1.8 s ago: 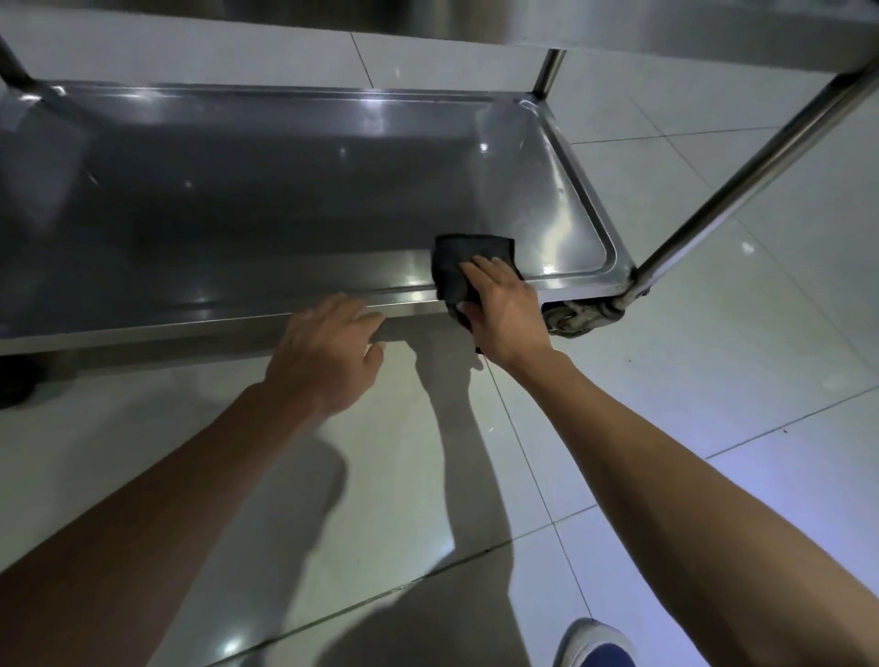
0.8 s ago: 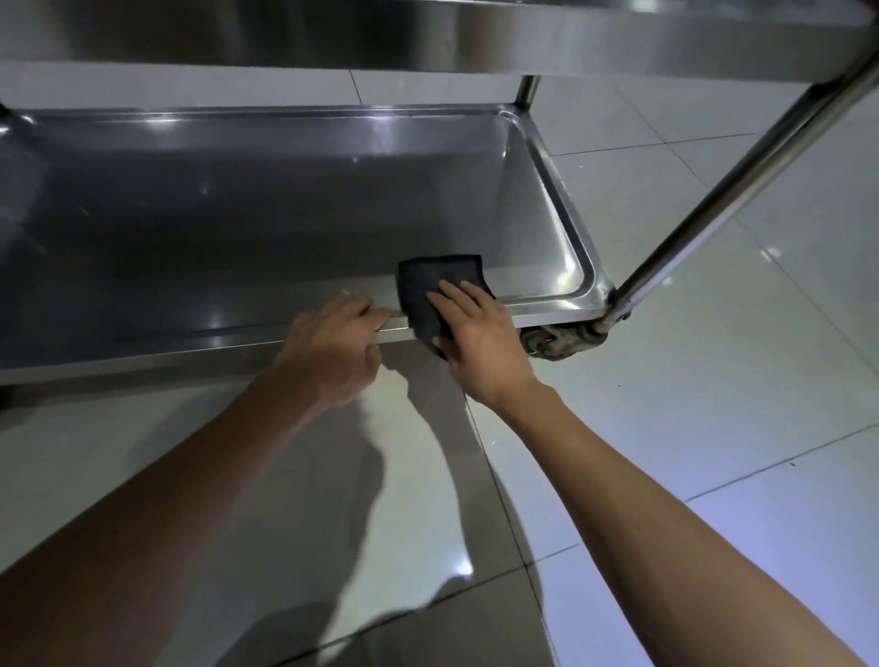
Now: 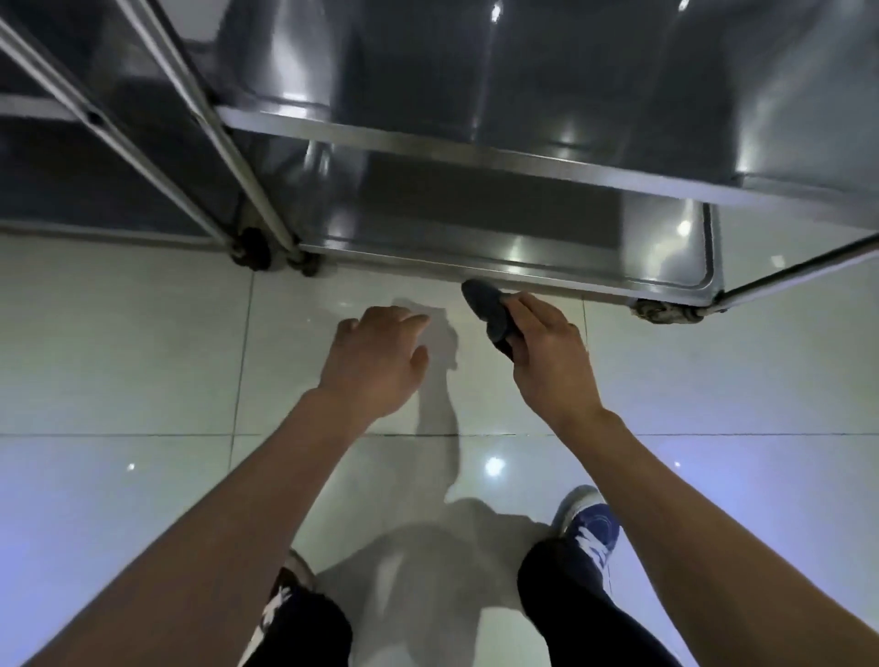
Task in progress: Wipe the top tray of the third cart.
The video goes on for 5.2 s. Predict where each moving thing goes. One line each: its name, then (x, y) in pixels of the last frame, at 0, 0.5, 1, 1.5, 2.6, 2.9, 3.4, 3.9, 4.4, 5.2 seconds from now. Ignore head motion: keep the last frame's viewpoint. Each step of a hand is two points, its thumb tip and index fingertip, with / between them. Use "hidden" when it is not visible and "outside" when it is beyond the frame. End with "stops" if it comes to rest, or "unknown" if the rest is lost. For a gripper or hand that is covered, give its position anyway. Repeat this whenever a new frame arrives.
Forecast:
dark folded cleaning cloth: (492, 316) hidden hidden hidden hidden outside outside outside outside outside

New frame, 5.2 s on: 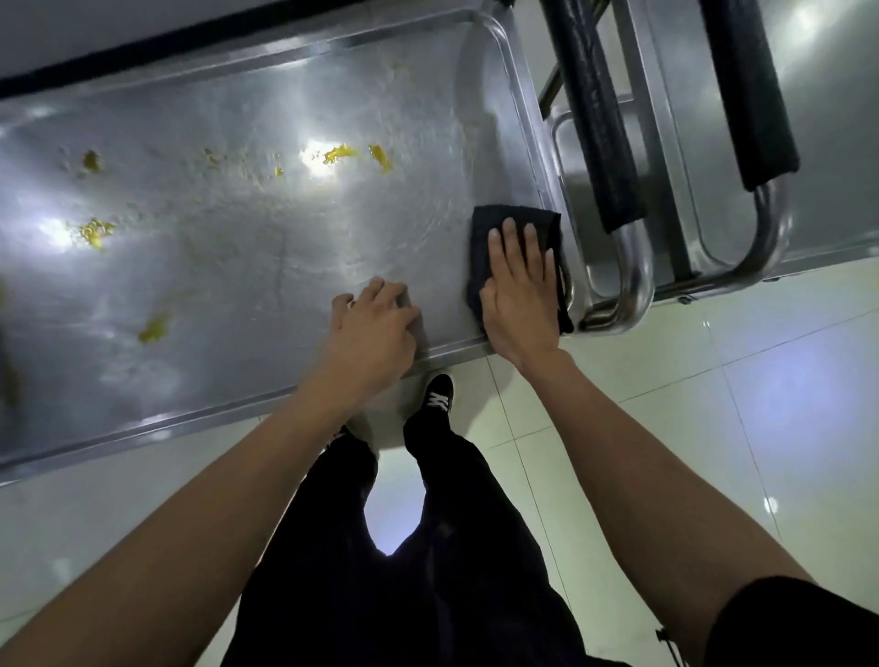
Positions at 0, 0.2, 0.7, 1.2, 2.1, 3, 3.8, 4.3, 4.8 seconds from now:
dark folded cleaning cloth: (518, 265) (469, 266) (314, 271) (308, 257) (509, 182) (246, 189) (511, 121) (436, 106) (238, 111)
left hand: (404, 331)/(413, 318) (376, 324)/(383, 307) (244, 327)/(247, 323) (261, 306)/(262, 308) (353, 267)/(353, 239) (196, 240)/(201, 234) (389, 184)/(381, 159) (364, 179)/(363, 155) (179, 175)/(178, 162)
right hand: (492, 282)/(501, 234) (444, 280)/(450, 233) (288, 291)/(289, 244) (293, 278)/(289, 231) (483, 192)/(495, 148) (227, 206)/(222, 164) (492, 123)/(501, 83) (410, 113)/(415, 72) (213, 126)/(208, 83)

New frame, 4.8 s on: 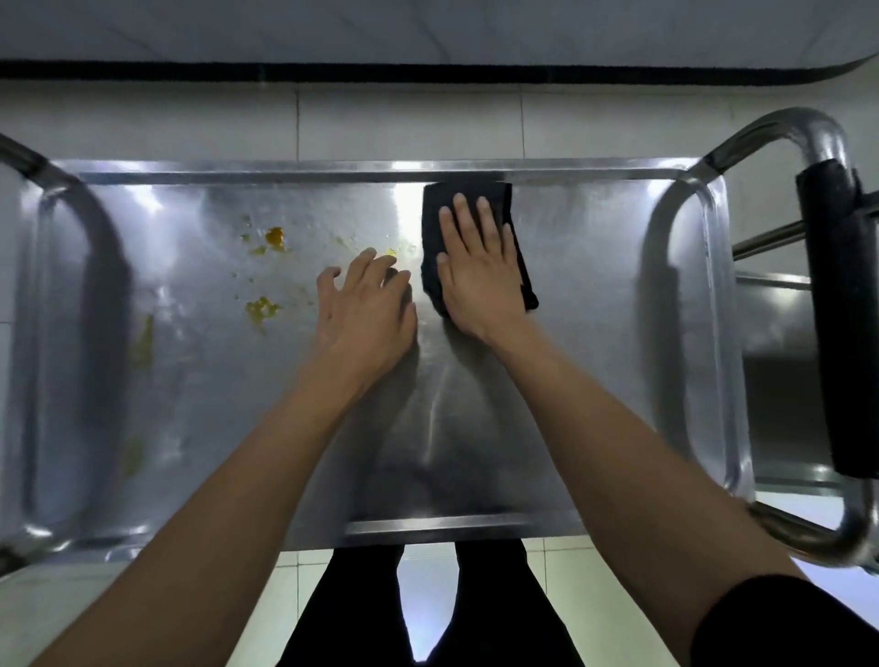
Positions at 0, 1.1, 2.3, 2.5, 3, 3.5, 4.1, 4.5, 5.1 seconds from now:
dark folded cleaning cloth: (472, 246) (684, 221) (636, 268) (633, 277) (554, 282) (402, 270) (281, 248) (185, 236) (117, 227)
left hand: (404, 300)/(398, 279) (555, 312)/(540, 304) (558, 334)/(547, 311) (542, 332)/(530, 304) (475, 338)/(462, 308) (290, 334)/(286, 299) (124, 295)/(120, 270) (99, 307)/(90, 277) (101, 313)/(70, 278)
right hand: (445, 255)/(451, 210) (666, 219)/(678, 180) (617, 271)/(626, 229) (610, 279)/(620, 237) (528, 288)/(536, 242) (375, 276)/(385, 232) (252, 254)/(260, 208) (150, 249)/(154, 207) (88, 244)/(81, 202)

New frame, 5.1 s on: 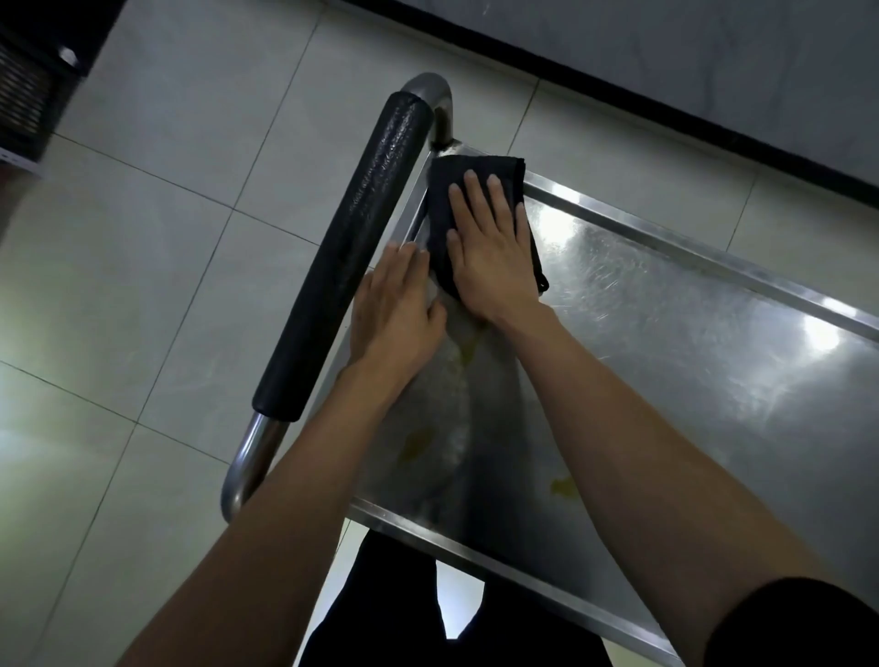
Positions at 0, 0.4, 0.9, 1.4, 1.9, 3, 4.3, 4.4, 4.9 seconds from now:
dark folded cleaning cloth: (482, 224) (606, 290) (767, 387) (604, 360) (431, 323) (712, 477) (444, 451) (479, 468) (646, 541)
left hand: (437, 298)/(421, 253) (508, 322)/(496, 284) (654, 401)/(645, 366) (489, 369)/(482, 338) (381, 363)/(379, 329) (581, 477)/(573, 441) (390, 495)/(380, 438) (424, 508)/(419, 453) (542, 562)/(541, 516)
right hand: (456, 232)/(460, 188) (582, 290)/(595, 247) (743, 384)/(762, 341) (572, 361)/(592, 316) (401, 334)/(404, 287) (686, 474)/(711, 431) (420, 461)/(419, 412) (453, 476)/(456, 427) (619, 542)/(634, 494)

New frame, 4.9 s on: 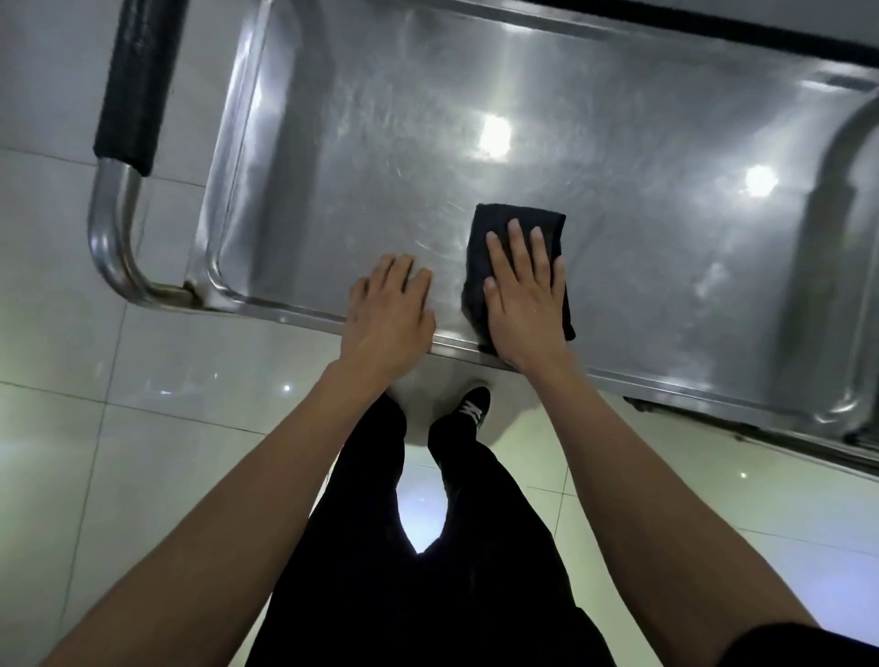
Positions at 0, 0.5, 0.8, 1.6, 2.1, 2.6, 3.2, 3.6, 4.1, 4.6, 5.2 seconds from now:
dark folded cleaning cloth: (518, 274) (402, 289) (356, 280) (253, 256) (253, 256) (253, 256) (274, 152) (309, 19) (317, 43) (312, 212) (330, 239)
left hand: (427, 310)/(422, 275) (314, 323)/(314, 303) (257, 337)/(258, 312) (266, 340)/(256, 316) (269, 339)/(261, 320) (261, 325)/(265, 320) (283, 231)/(278, 226) (319, 165)/(296, 158) (326, 170)/(293, 149) (333, 326)/(307, 316) (332, 298)/(307, 291)
right hand: (493, 279)/(499, 235) (376, 306)/(378, 260) (338, 299)/(328, 258) (259, 280)/(219, 269) (247, 281)/(217, 262) (261, 279)/(219, 273) (280, 168)/(234, 159) (300, 27)/(263, 10) (307, 54)/(272, 39) (303, 232)/(270, 213) (327, 254)/(290, 245)

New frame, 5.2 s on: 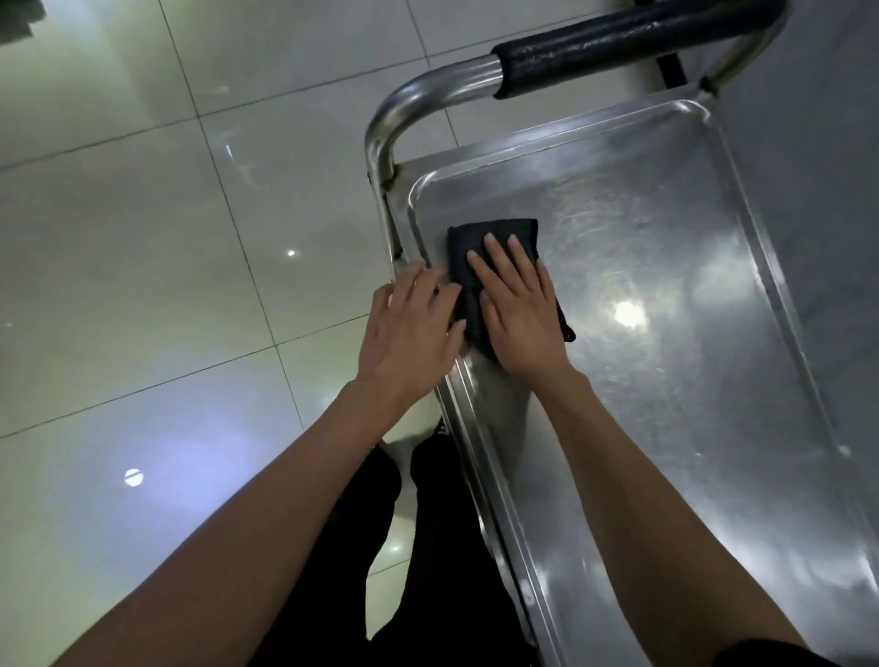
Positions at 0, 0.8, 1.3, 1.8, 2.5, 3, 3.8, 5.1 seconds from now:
dark folded cleaning cloth: (504, 286) (732, 225) (625, 327) (505, 410) (687, 324) (747, 287) (587, 446) (817, 400)
left hand: (456, 321)/(447, 291) (593, 304)/(582, 277) (532, 337)/(536, 310) (440, 387)/(457, 348) (621, 336)/(623, 301) (618, 340)/(627, 312) (589, 376)/(603, 363) (687, 377)/(713, 361)
right hand: (490, 291)/(477, 252) (722, 222)/(719, 184) (606, 328)/(604, 287) (481, 419)/(474, 376) (676, 324)/(674, 285) (734, 285)/(735, 249) (576, 429)/(616, 420) (816, 382)/(853, 375)

